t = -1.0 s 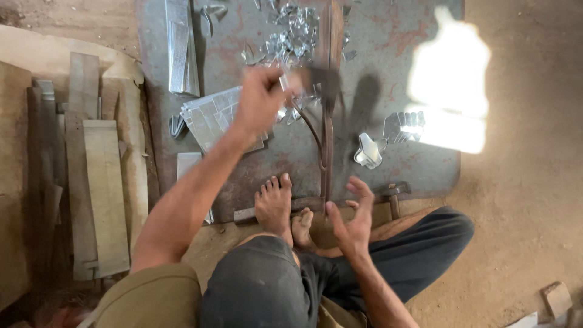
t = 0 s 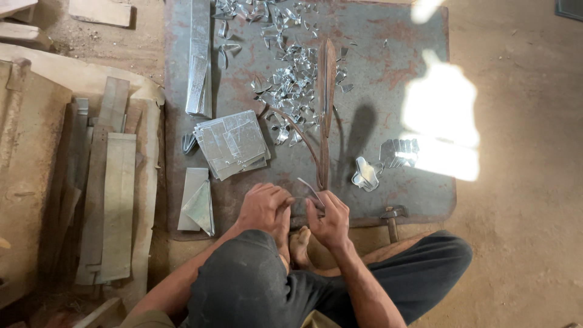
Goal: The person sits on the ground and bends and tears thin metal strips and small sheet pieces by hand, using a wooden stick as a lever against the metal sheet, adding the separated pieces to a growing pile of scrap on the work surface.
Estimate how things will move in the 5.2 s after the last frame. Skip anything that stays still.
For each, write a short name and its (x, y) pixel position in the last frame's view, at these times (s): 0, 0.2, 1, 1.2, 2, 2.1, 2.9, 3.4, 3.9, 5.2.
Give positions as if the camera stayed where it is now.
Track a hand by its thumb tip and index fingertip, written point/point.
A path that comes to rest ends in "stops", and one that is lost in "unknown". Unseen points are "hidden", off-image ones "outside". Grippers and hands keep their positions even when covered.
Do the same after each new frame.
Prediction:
small cut sheet-metal piece: (312, 193) (308, 201) (320, 214) (312, 210) (322, 180) (317, 177) (300, 82) (320, 89) (320, 90) (323, 94)
large rusty long-handled metal shears: (325, 123) (325, 123) (325, 123) (325, 123) (325, 123) (325, 123) (325, 123) (322, 132) stops
left hand: (290, 201)/(287, 200) (284, 171)/(286, 179) (304, 219)/(323, 199) (295, 213)/(311, 193) (302, 188)/(317, 150) (303, 189)/(310, 149) (288, 81)/(294, 77) (311, 87)/(315, 72) (311, 89)/(315, 73) (321, 78)/(318, 90)
right hand: (309, 197)/(309, 197) (304, 208)/(302, 208) (303, 216)/(305, 219) (300, 218)/(306, 206) (318, 186)/(318, 185) (321, 185)/(320, 183) (307, 207)/(342, 176) (315, 234)/(307, 230) (319, 233)/(309, 229) (320, 231)/(315, 227)

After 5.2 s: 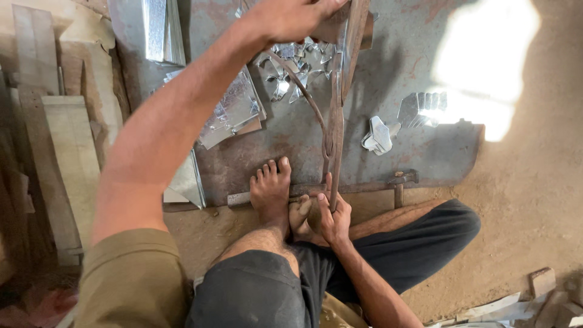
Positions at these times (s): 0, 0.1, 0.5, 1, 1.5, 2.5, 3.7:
small cut sheet-metal piece: (339, 27) (340, 28) (343, 39) (338, 35) (334, 40) (314, 160) (376, 113)
large rusty long-handled metal shears: (337, 98) (337, 100) (339, 103) (337, 105) (338, 102) (345, 88) (345, 88)
left hand: (340, 3)/(332, 20) (342, 3)/(331, 39) (350, 10)/(338, 23) (323, 23)/(328, 45) (316, 37)/(323, 58) (307, 154)/(311, 157) (233, 204)/(232, 198)
right hand: (322, 196)/(317, 191) (322, 196)/(317, 190) (321, 211)/(320, 192) (320, 201)/(321, 185) (318, 189)/(330, 170) (318, 167)/(323, 162) (376, 124)/(377, 120)

